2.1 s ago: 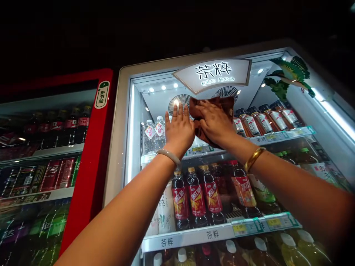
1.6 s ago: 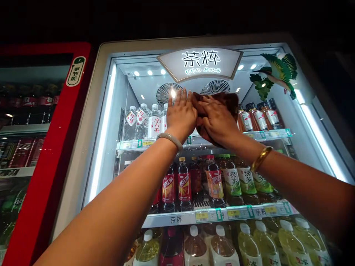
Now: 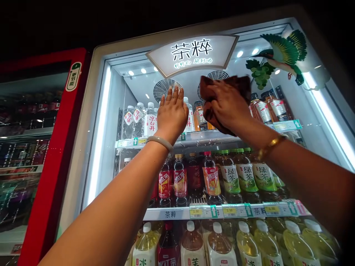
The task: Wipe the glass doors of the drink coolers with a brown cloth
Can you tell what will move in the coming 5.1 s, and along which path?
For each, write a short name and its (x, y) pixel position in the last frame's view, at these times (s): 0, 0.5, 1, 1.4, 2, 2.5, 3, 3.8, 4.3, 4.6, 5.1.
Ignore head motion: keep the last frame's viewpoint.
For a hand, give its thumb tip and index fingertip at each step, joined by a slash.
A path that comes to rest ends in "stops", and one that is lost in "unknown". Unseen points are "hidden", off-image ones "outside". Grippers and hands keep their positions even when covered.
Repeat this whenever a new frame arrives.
brown cloth: (225, 100) (239, 104) (238, 101) (263, 97) (260, 110) (270, 105) (283, 97) (326, 93) (346, 94) (345, 90) outside
left hand: (184, 105)/(183, 89) (183, 106)/(183, 89) (184, 105)/(183, 89) (223, 103)/(220, 84) (228, 102)/(224, 85) (229, 103)/(231, 85) (262, 92)/(261, 73) (304, 86)/(296, 70) (302, 89)/(299, 73) (309, 96)/(302, 79) (322, 121)/(315, 100)
right hand: (211, 102)/(206, 88) (224, 106)/(219, 91) (220, 103)/(216, 88) (247, 100)/(239, 85) (248, 107)/(239, 92) (258, 107)/(246, 91) (276, 96)/(264, 81) (312, 93)/(302, 77) (319, 89)/(313, 76) (327, 92)/(316, 76) (349, 120)/(337, 102)

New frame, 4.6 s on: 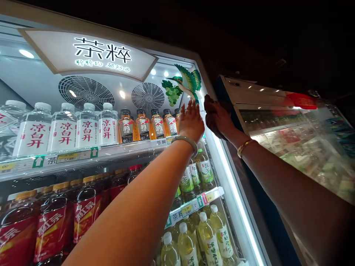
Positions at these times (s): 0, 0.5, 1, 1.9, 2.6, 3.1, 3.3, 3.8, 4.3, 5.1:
brown cloth: (217, 116) (227, 136) (226, 150) (225, 159) (229, 155) (218, 170) (197, 169) (181, 174) (148, 185) (61, 231)
left hand: (200, 118)/(197, 105) (206, 136)/(204, 121) (208, 140)/(206, 125) (210, 149)/(208, 134) (199, 162)/(202, 144) (188, 173)/(189, 152) (178, 176)/(176, 153) (151, 188)/(153, 161) (105, 209)/(110, 176) (14, 256)/(30, 208)
right hand: (210, 116)/(205, 105) (219, 135)/(214, 123) (219, 149)/(215, 135) (218, 158)/(213, 144) (222, 156)/(217, 142) (210, 170)/(206, 153) (191, 175)/(184, 158) (175, 180)/(166, 163) (142, 194)/(128, 172) (41, 252)/(30, 224)

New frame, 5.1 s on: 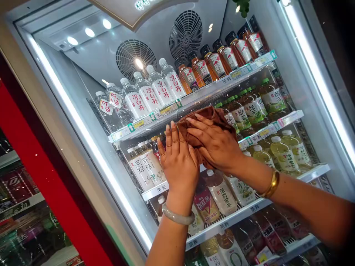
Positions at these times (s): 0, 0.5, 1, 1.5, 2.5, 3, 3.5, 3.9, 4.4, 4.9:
brown cloth: (206, 133) (184, 146) (165, 166) (159, 175) (150, 213) (146, 231) (154, 244) (166, 249) (173, 247) (170, 245)
left hand: (188, 146)/(183, 125) (164, 166)/(156, 146) (148, 186)/(136, 167) (141, 194)/(131, 176) (117, 217)/(101, 203) (120, 223)/(105, 210) (135, 244)/(120, 235) (140, 248)/(125, 240) (149, 255)/(139, 237) (155, 250)/(148, 229)
right hand: (200, 144)/(189, 131) (181, 157)/(166, 146) (160, 176)/(145, 166) (156, 187)/(141, 175) (138, 226)/(127, 212) (137, 244)/(128, 228) (143, 260)/(137, 245) (157, 260)/(148, 246) (165, 258)/(154, 247) (166, 259)/(153, 249)

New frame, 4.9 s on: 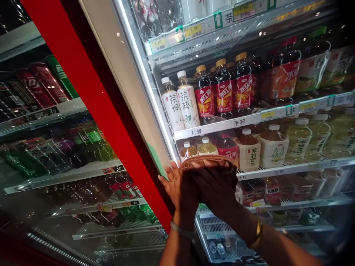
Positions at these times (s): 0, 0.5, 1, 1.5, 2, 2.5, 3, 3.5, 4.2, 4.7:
brown cloth: (210, 175) (241, 163) (253, 161) (284, 162) (295, 165) (309, 158) (323, 149) outside outside outside
left hand: (184, 177)/(178, 161) (208, 176)/(206, 160) (216, 175)/(211, 158) (238, 173)/(242, 156) (243, 170)/(248, 153) (269, 159)/(279, 137) (281, 155)/(291, 133) (312, 157)/(322, 135) outside outside
right hand: (203, 184)/(192, 174) (229, 173)/(223, 163) (242, 174)/(232, 164) (265, 172)/(255, 164) (281, 173)/(267, 164) (295, 166)/(286, 156) (311, 164)/(300, 151) (333, 154)/(333, 143) outside outside

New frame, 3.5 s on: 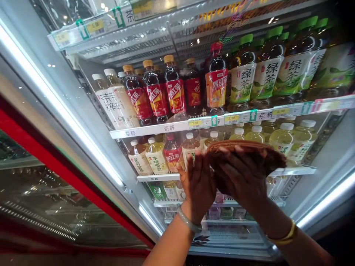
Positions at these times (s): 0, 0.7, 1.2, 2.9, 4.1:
brown cloth: (243, 163) (284, 168) (290, 164) hidden outside
left hand: (208, 173)/(206, 156) (248, 173)/(251, 153) (252, 170)/(252, 149) (329, 173)/(345, 150) outside
right hand: (222, 172)/(218, 164) (258, 175)/(262, 166) (263, 172)/(263, 164) unknown

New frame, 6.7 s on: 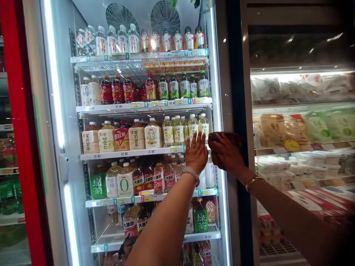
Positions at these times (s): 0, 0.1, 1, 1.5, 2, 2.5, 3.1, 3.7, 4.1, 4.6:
brown cloth: (225, 148) (224, 153) (215, 162) (202, 162) (191, 164) (188, 162) (192, 169) (182, 166) (173, 166) (167, 165)
left hand: (205, 148)/(205, 134) (205, 148)/(205, 134) (198, 155)/(198, 142) (186, 160)/(187, 146) (177, 162)/(177, 149) (172, 163)/(172, 150) (170, 164)/(172, 151) (166, 164)/(167, 151) (156, 162)/(157, 149) (149, 165)/(150, 152)
right hand: (215, 155)/(210, 145) (215, 156)/(211, 145) (205, 165)/(202, 154) (193, 168)/(189, 157) (182, 170)/(179, 158) (179, 170)/(176, 159) (182, 172)/(178, 163) (175, 173)/(168, 163) (164, 172)/(158, 163) (157, 174)/(152, 165)

